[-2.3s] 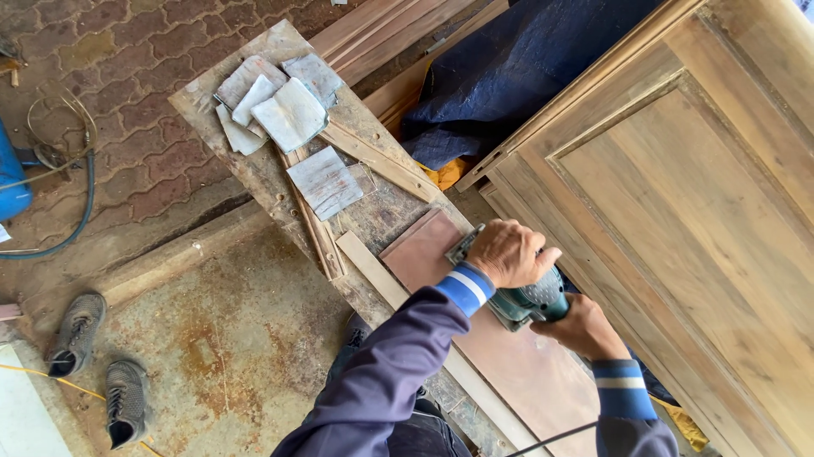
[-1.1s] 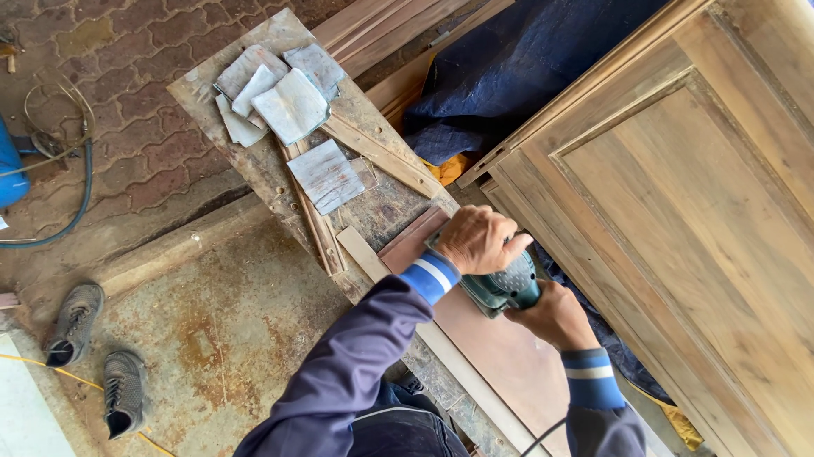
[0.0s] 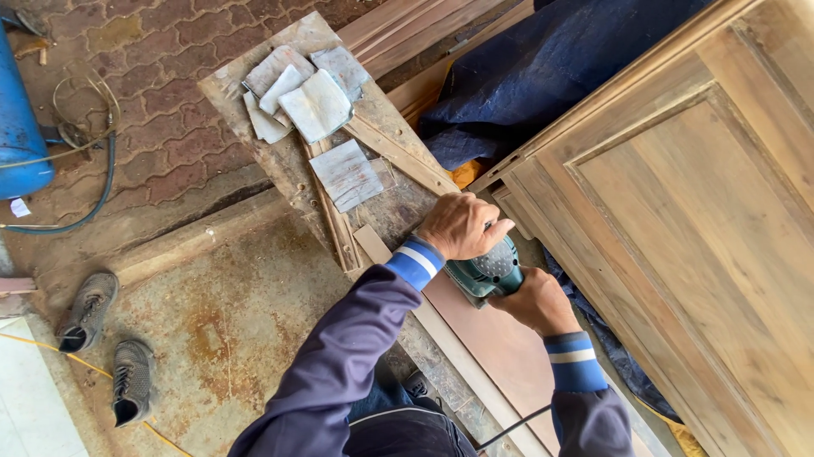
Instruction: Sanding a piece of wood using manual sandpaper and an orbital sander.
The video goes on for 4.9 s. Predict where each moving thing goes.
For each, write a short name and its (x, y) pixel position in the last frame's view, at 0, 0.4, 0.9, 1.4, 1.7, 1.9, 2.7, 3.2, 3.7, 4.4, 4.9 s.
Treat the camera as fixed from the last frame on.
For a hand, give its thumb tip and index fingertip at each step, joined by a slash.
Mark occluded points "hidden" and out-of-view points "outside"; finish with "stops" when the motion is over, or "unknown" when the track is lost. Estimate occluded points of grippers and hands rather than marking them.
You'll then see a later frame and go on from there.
teal corded orbital sander: (476, 260) (514, 298) (514, 264) (485, 234) (516, 272) (549, 309) outside (609, 417) (524, 316) (483, 294) (551, 410)
left hand: (510, 219)/(482, 230) (556, 264)/(527, 268) (553, 222)/(525, 229) (520, 188)/(493, 197) (562, 231)/(533, 237) (603, 280)/(574, 280) outside/(678, 450) (677, 416)/(639, 403) (570, 290)/(540, 290) (522, 258)/(496, 261) (605, 402)/(572, 396)
right hand: (491, 302)/(510, 292) (530, 340)/(547, 330) (526, 302)/(538, 295) (497, 274)/(513, 262) (529, 313)/(543, 304) (559, 353)/(575, 348) outside outside (534, 362)/(552, 353) (497, 334)/(514, 323) (563, 455)/(578, 443)

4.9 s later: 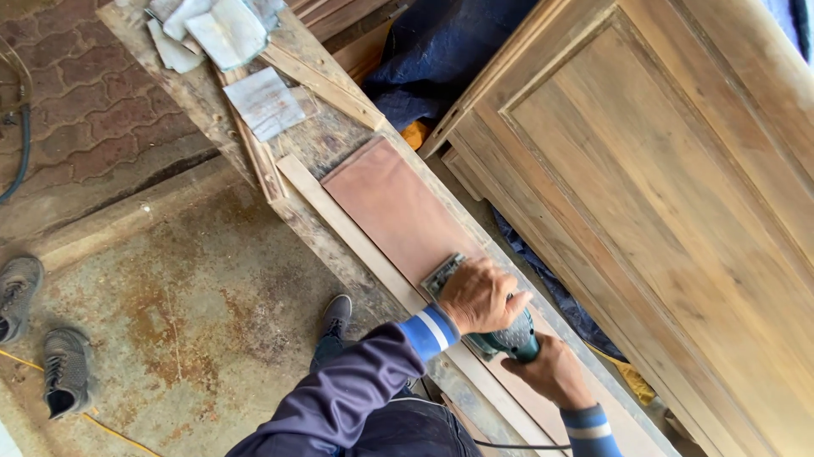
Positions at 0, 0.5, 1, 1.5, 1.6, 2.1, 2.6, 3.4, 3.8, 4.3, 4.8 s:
teal corded orbital sander: (488, 317) (539, 379) (482, 325) (384, 228) (376, 208) (372, 184) (430, 254) (516, 300) (496, 268) (451, 202) (408, 144)
left hand: (529, 291)/(503, 295) (585, 367)/(557, 364) (520, 300)/(495, 308) (406, 182)/(391, 195) (393, 157)/(378, 171) (392, 128)/(372, 144) (457, 207)/(436, 224) (557, 266)/(533, 272) (535, 226)/(512, 236) (472, 144)/(455, 159) (420, 76)/(406, 99)
right hand: (504, 362)/(519, 353) (552, 426)/(567, 421) (497, 370)/(510, 359) (401, 267)/(420, 256) (387, 247)/(405, 236) (384, 222)/(399, 214) (448, 295)/(464, 282) (528, 346)/(544, 344) (511, 311)/(524, 306) (462, 239)/(478, 232) (421, 180)/(437, 175)

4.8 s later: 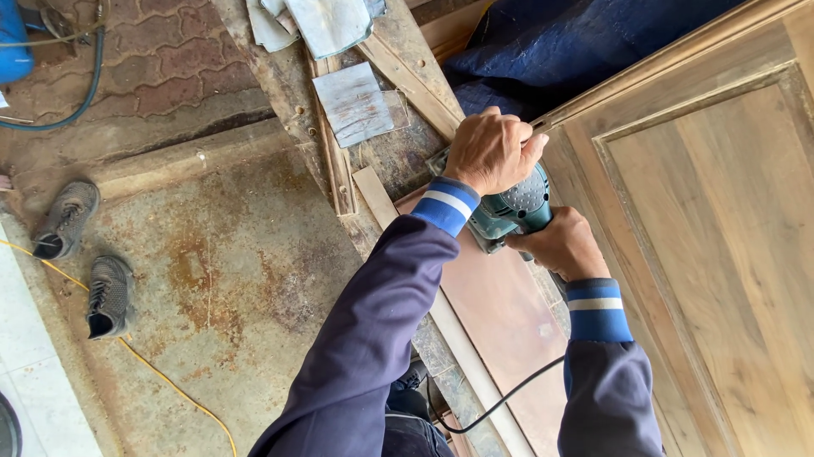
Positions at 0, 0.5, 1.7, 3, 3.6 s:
teal corded orbital sander: (505, 199) (528, 252) outside (544, 381) (501, 274)
left hand: (545, 133)/(518, 149) (579, 197)/(548, 205) outside (606, 374)/(569, 362) (549, 233)/(515, 240)
right hand: (508, 242)/(526, 237) (532, 293)/(547, 290) outside (547, 424)/(564, 416) (498, 310)/(519, 301)

